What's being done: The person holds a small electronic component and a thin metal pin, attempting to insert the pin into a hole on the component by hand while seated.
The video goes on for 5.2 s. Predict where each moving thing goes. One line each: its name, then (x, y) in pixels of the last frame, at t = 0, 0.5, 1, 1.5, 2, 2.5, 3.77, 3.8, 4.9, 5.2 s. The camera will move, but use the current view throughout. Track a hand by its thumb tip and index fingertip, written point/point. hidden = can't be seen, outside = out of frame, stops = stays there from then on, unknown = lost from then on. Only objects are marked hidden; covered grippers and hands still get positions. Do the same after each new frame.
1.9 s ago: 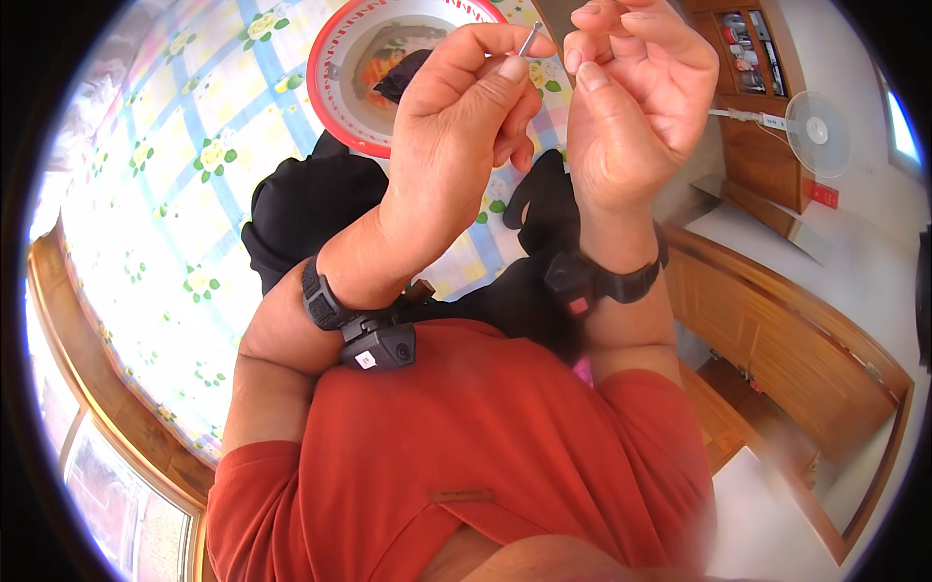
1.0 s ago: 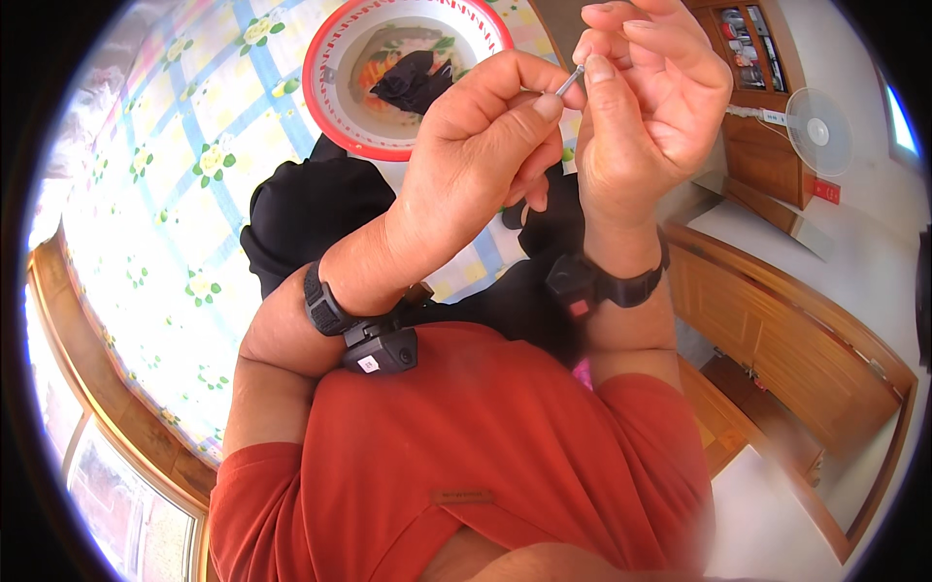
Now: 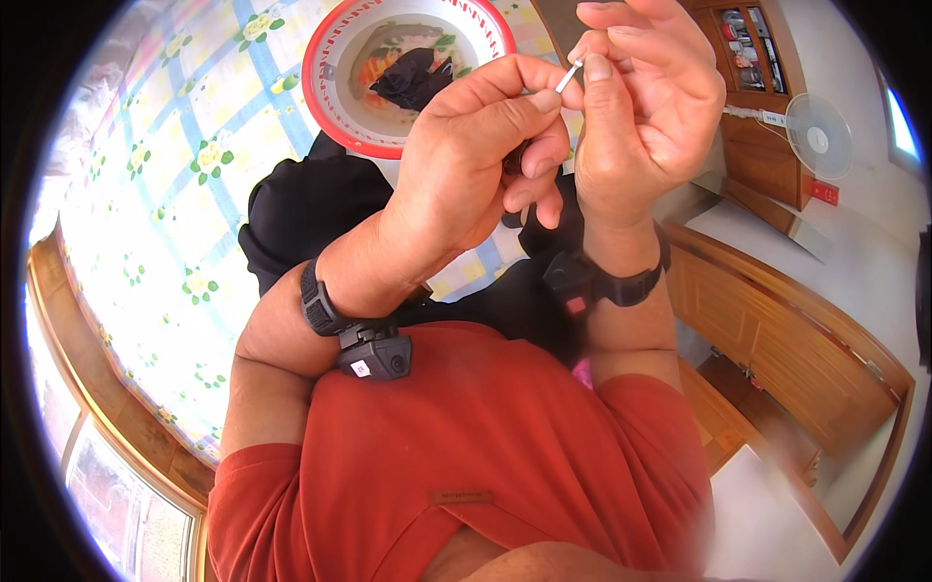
thin metal pick on a keyring: (566, 80) (555, 77) (578, 80) (581, 80) (567, 78) (517, 22) (598, 95) stops
left hand: (546, 94)/(580, 101) (534, 86)/(570, 98) (555, 95)/(586, 99) (562, 97)/(590, 101) (544, 88)/(576, 97) (504, 48)/(533, 34) (579, 99)/(600, 112) (577, 97)/(599, 113) (577, 112)/(591, 114) (578, 116)/(591, 119)
right hand: (602, 48)/(629, 25) (599, 62)/(610, 33) (617, 44)/(668, 39) (610, 44)/(659, 38) (612, 56)/(619, 34) (616, 47)/(650, 28) (712, 76)/(687, 92) (710, 76)/(686, 91) (738, 61)/(707, 80) (729, 48)/(702, 87)

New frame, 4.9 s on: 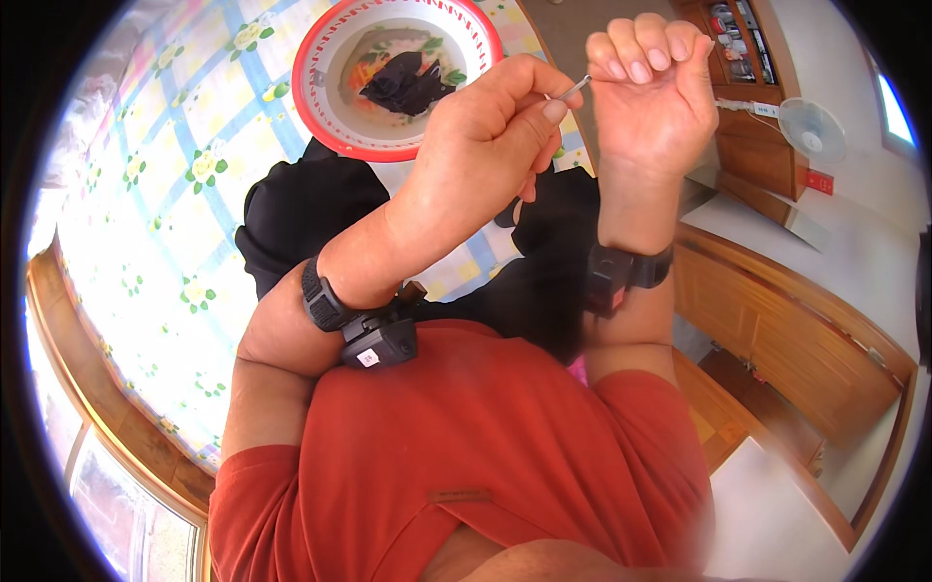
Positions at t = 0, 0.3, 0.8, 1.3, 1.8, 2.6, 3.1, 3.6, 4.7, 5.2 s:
thin metal pick on a keyring: (574, 89) (574, 92) (578, 93) (559, 69) (563, 67) (558, 67) (531, 46) (529, 44) (555, 68) (553, 72)
left hand: (554, 103)/(569, 104) (555, 106)/(568, 109) (560, 109)/(577, 103) (543, 84)/(565, 87) (547, 83)/(574, 81) (530, 79)/(560, 82) (516, 63)/(540, 68) (517, 53)/(540, 65) (548, 83)/(560, 105) (545, 80)/(564, 109)

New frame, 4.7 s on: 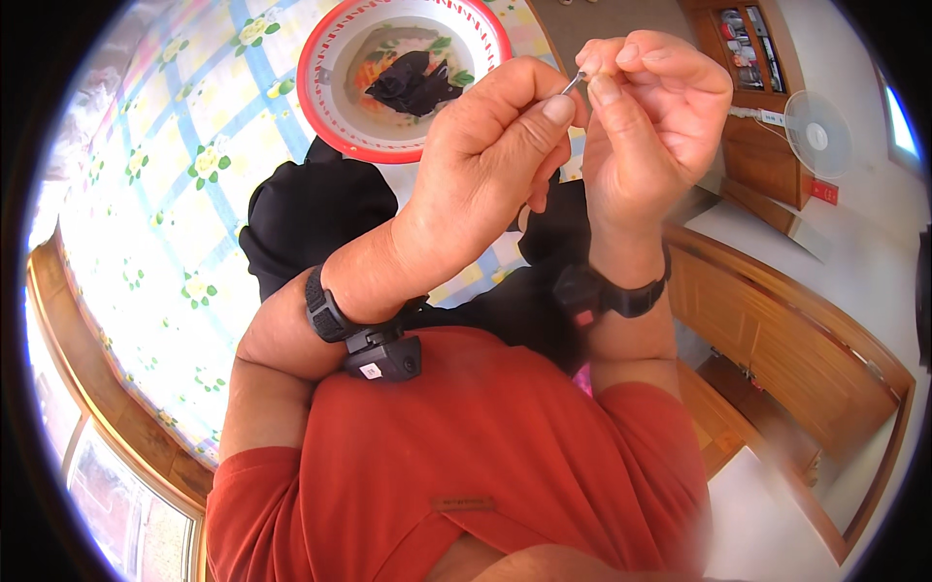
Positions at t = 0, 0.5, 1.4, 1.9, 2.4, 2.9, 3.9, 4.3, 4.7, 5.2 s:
thin metal pick on a keyring: (571, 84) (570, 89) (584, 79) (604, 102) (603, 102) (594, 90) (603, 94) (616, 111) (599, 92) (599, 93)
left hand: (563, 101)/(574, 122) (561, 98)/(578, 127) (560, 91)/(567, 107) (587, 113)/(596, 130) (587, 114)/(594, 137) (574, 98)/(589, 122) (581, 100)/(604, 122) (587, 124)/(596, 125) (585, 105)/(592, 118) (579, 102)/(590, 113)
right hand: (599, 79)/(659, 57) (596, 81)/(648, 63) (645, 57)/(618, 54) (665, 103)/(691, 59) (671, 80)/(678, 58) (634, 63)/(651, 43) (635, 75)/(657, 58) (637, 70)/(656, 51) (642, 71)/(662, 53) (665, 67)/(658, 53)

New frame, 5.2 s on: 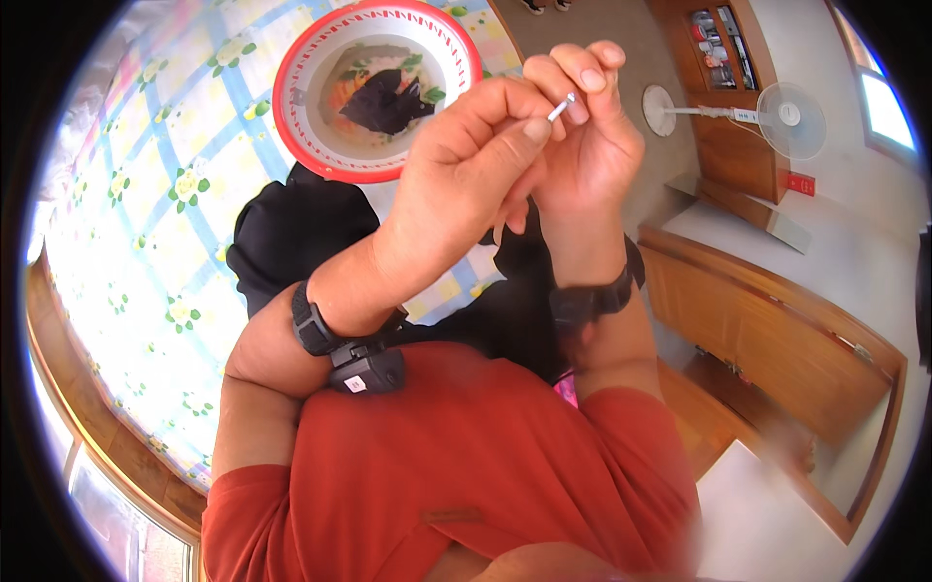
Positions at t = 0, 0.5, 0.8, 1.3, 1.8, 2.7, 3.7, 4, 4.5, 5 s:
thin metal pick on a keyring: (559, 109) (574, 138) (569, 131) (568, 117) (576, 124) (565, 120) (472, 75) (488, 79) (466, 60) (474, 68)
left hand: (539, 120)/(551, 129) (551, 145)/(564, 161) (553, 146)/(563, 156) (550, 131)/(562, 142) (559, 139)/(565, 147) (547, 131)/(560, 143) (517, 91)/(531, 80) (515, 94)/(527, 81) (503, 79)/(517, 82) (519, 75)/(528, 73)
right hand: (625, 79)/(618, 65) (637, 73)/(620, 105) (625, 74)/(607, 100) (605, 85)/(587, 109) (617, 85)/(588, 110) (594, 91)/(580, 94) (573, 83)/(551, 105) (566, 84)/(557, 102) (536, 90)/(533, 89) (581, 75)/(555, 84)

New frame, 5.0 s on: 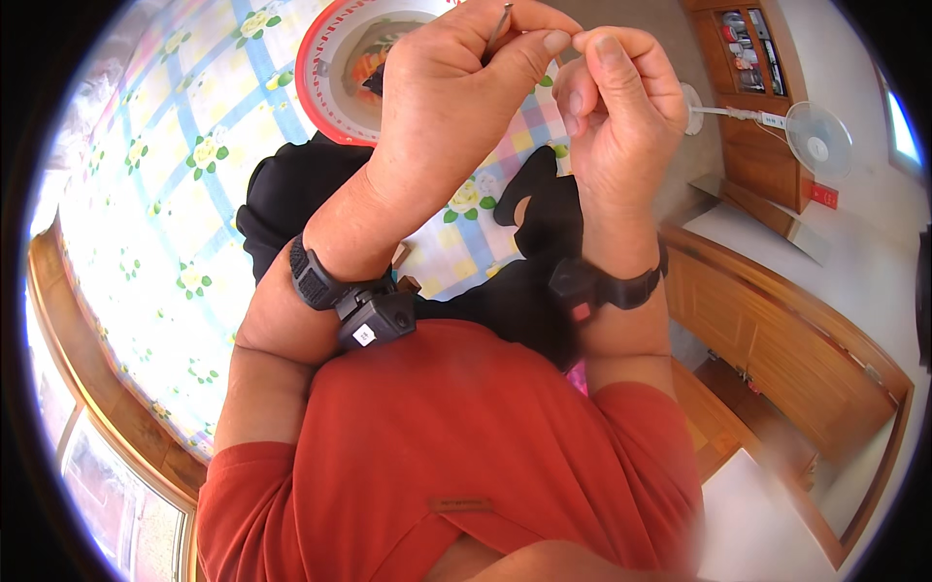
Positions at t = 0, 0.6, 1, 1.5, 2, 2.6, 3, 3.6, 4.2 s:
thin metal pick on a keyring: (498, 26) (481, 21) (491, 73) (503, 151) (585, 161) (500, 179) (481, 182) (474, 188) (465, 180)
left hand: (543, 35)/(553, 34) (527, 38)/(532, 42) outside/(554, 6) outside (607, 578)/(601, 549) outside/(649, 564) outside/(649, 569) outside/(653, 579) outside
right hand: (607, 38)/(581, 46) (577, 61)/(580, 56) (549, 31)/(511, 1) (498, 85)/(481, 106) (607, 135)/(585, 147) (533, 130)/(526, 133) (504, 132)/(497, 131) (476, 148)/(466, 145) (467, 141)/(457, 138)

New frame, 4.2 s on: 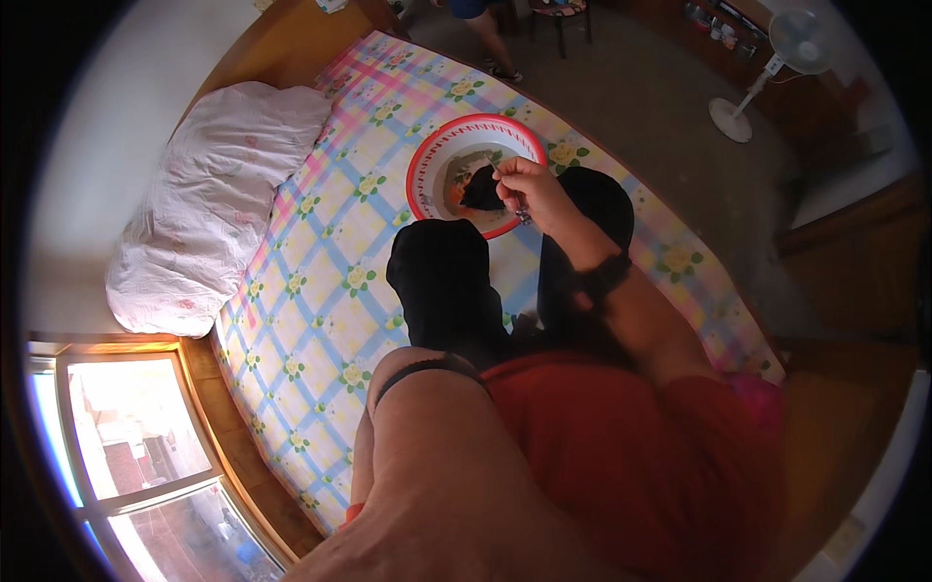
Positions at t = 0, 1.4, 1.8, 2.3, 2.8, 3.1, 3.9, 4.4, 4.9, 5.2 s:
thin metal pick on a keyring: (515, 201) (474, 52) (463, 99) (464, 82) (476, 89) stops
left hand: (770, 437)/(754, 414) (396, 81)/(404, 86) (401, 103)/(408, 109) (436, 85)/(462, 82) (478, 101)/(491, 91) stops
right hand: (504, 177)/(498, 178) (484, 55)/(473, 61) (471, 97)/(460, 106) (469, 82)/(465, 78) (499, 78)/(492, 75) (509, 67)/(517, 83) (516, 71)/(535, 91) (514, 63)/(535, 90) (514, 57)/(532, 81) (513, 56)/(529, 77)

